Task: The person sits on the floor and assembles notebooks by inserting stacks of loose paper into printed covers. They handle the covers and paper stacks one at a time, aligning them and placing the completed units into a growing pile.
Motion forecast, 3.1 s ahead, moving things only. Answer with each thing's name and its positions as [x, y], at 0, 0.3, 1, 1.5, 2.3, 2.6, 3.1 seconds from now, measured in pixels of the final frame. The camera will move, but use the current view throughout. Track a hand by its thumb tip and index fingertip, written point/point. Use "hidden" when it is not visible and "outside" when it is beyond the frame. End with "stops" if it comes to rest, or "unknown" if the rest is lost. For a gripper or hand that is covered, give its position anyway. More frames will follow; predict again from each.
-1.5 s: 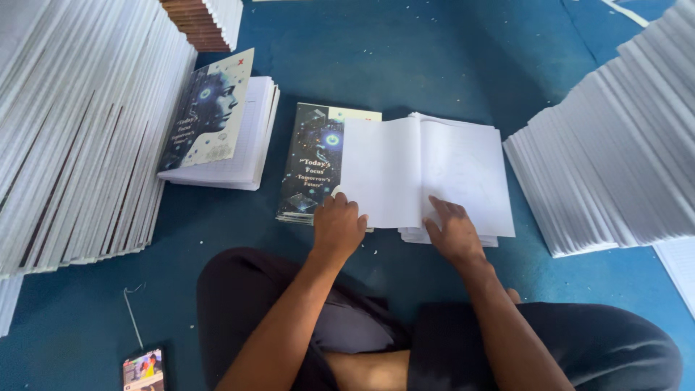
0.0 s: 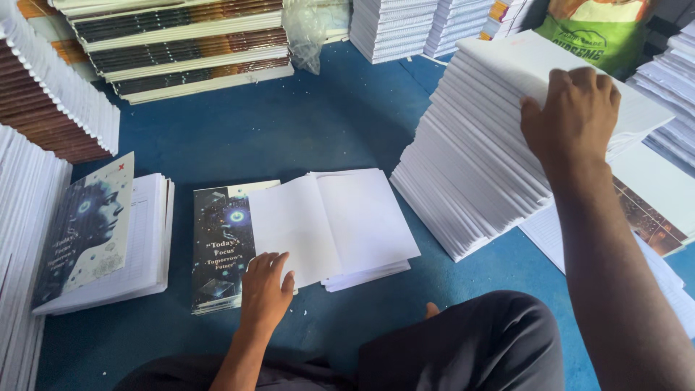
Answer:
folded bundle of white lined paper: [559, 83] [560, 84] [531, 108] [423, 166] [365, 213] [365, 215] [375, 211]
left hand: [291, 274]/[285, 253] [292, 273]/[286, 253] [427, 201]/[432, 192] [393, 179]/[411, 181] [328, 206]/[336, 208] [318, 219]/[323, 224] [266, 277]/[233, 267]
right hand: [527, 105]/[555, 85] [534, 103]/[549, 104] [476, 142]/[485, 143] [400, 203]/[400, 189] [392, 212]/[389, 219] [386, 218]/[391, 207] [393, 213]/[401, 205]

